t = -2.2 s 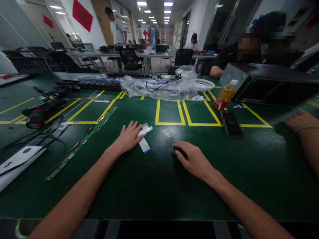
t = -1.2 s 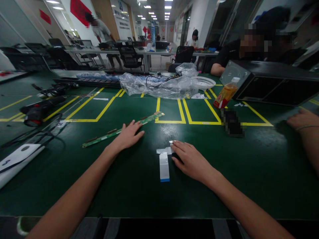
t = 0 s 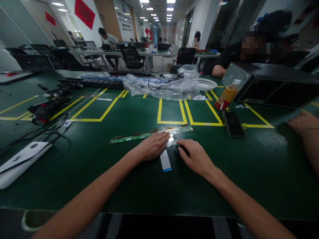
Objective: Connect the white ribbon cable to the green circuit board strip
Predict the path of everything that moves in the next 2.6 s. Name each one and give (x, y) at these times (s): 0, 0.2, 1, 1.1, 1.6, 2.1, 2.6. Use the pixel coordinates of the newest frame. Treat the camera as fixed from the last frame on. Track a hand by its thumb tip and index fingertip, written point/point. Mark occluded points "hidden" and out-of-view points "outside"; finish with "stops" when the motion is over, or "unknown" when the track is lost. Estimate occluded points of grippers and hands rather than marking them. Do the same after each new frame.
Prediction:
white ribbon cable with blue tip: (165, 155) (141, 134) (131, 127) (132, 127) (168, 159) (169, 161) (165, 161)
green circuit board strip: (152, 135) (119, 129) (100, 131) (101, 130) (102, 130) (106, 129) (125, 128)
left hand: (165, 146)/(169, 136) (139, 128)/(139, 121) (127, 121)/(121, 117) (130, 123)/(123, 118) (162, 142)/(162, 132) (129, 123)/(121, 119) (145, 131)/(143, 123)
right hand: (180, 149)/(174, 143) (180, 149)/(176, 145) (180, 148)/(176, 145) (180, 147)/(176, 145) (175, 158)/(171, 144) (176, 156)/(172, 144) (176, 156)/(172, 145)

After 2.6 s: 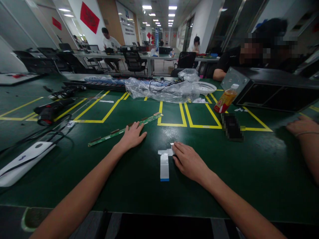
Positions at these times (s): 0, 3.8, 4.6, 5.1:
white ribbon cable with blue tip: (164, 163) (131, 130) (163, 157) (163, 158)
green circuit board strip: (127, 129) (92, 135) (91, 137) (118, 136)
left hand: (146, 132)/(143, 125) (132, 127)/(131, 122) (118, 122)/(112, 122) unknown
right hand: (175, 157)/(171, 146) (186, 145)/(178, 146) (175, 154)/(168, 145) (174, 155)/(167, 146)

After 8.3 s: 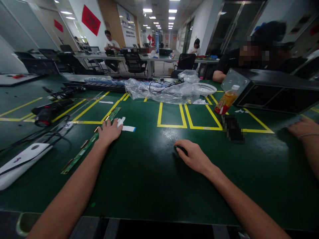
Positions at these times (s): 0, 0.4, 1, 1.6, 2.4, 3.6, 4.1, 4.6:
white ribbon cable with blue tip: (125, 127) (159, 158) (162, 163) (161, 162) (162, 165) (124, 128) (148, 143) (162, 159)
green circuit board strip: (97, 135) (97, 135) (97, 135) (130, 134) (156, 140) (95, 134) stops
left hand: (122, 123)/(117, 119) (161, 150)/(164, 138) (120, 124)/(112, 122) (150, 138)/(148, 128) (164, 158)/(171, 144) (124, 123)/(120, 120) (150, 138)/(150, 128) (136, 128)/(131, 121)
right hand: (178, 149)/(173, 146) (176, 151)/(171, 145) (173, 159)/(168, 148) (172, 161)/(166, 149) (170, 162)/(168, 149) (179, 149)/(174, 145) (177, 150)/(173, 146) (174, 157)/(169, 148)

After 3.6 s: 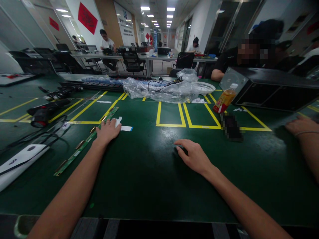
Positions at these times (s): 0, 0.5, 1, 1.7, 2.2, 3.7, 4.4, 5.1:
white ribbon cable with blue tip: (123, 127) (147, 142) (161, 159) (161, 160) (157, 166) (161, 164) (143, 135) (140, 136)
green circuit board strip: (93, 135) (93, 135) (93, 135) (104, 132) (149, 137) (156, 141) (118, 135) (92, 136)
left hand: (122, 123)/(118, 120) (149, 138)/(149, 128) (134, 128)/(130, 121) (127, 124)/(122, 122) (166, 153)/(168, 138) (166, 156)/(172, 143) (140, 131)/(139, 124) (139, 132)/(139, 123)
right hand: (178, 148)/(173, 144) (176, 149)/(172, 145) (173, 156)/(168, 147) (173, 158)/(168, 147) (169, 163)/(164, 150) (171, 158)/(168, 147) (180, 146)/(176, 142) (178, 147)/(174, 144)

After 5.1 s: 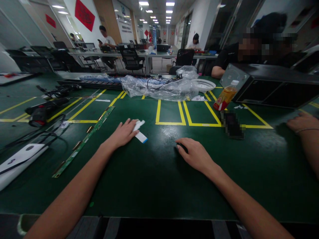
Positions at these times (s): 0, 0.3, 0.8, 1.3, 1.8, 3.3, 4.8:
white ribbon cable with blue tip: (139, 134) (165, 161) (164, 159) (164, 159) (158, 165) hidden (157, 160)
green circuit board strip: (90, 135) (90, 135) (89, 135) (107, 131) (154, 139) hidden (122, 131)
left hand: (138, 130)/(138, 121) (167, 156)/(174, 146) (116, 123)/(108, 121) (128, 125)/(125, 121) (166, 153)/(170, 142) unknown
right hand: (178, 146)/(174, 142) (174, 153)/(169, 142) (174, 156)/(168, 144) (174, 156)/(168, 144) (168, 159)/(165, 147) (177, 147)/(172, 143) (169, 158)/(163, 145)

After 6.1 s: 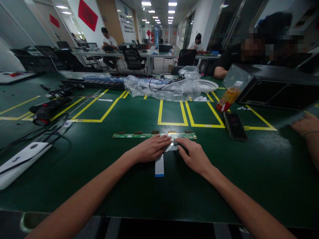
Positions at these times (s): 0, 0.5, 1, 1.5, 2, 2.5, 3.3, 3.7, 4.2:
white ribbon cable with blue tip: (160, 159) (154, 150) (149, 143) (163, 158) (163, 159) (158, 163) (163, 155) (121, 126) (143, 137)
green circuit board strip: (154, 136) (116, 136) (82, 136) (82, 136) (114, 129) (158, 138) (150, 135) (94, 133) (93, 133)
right hand: (178, 146)/(173, 141) (179, 147)/(174, 143) (177, 149)/(172, 144) (174, 155)/(169, 144) (175, 157)/(169, 145) (171, 161)/(168, 147) (179, 149)/(174, 145) stops

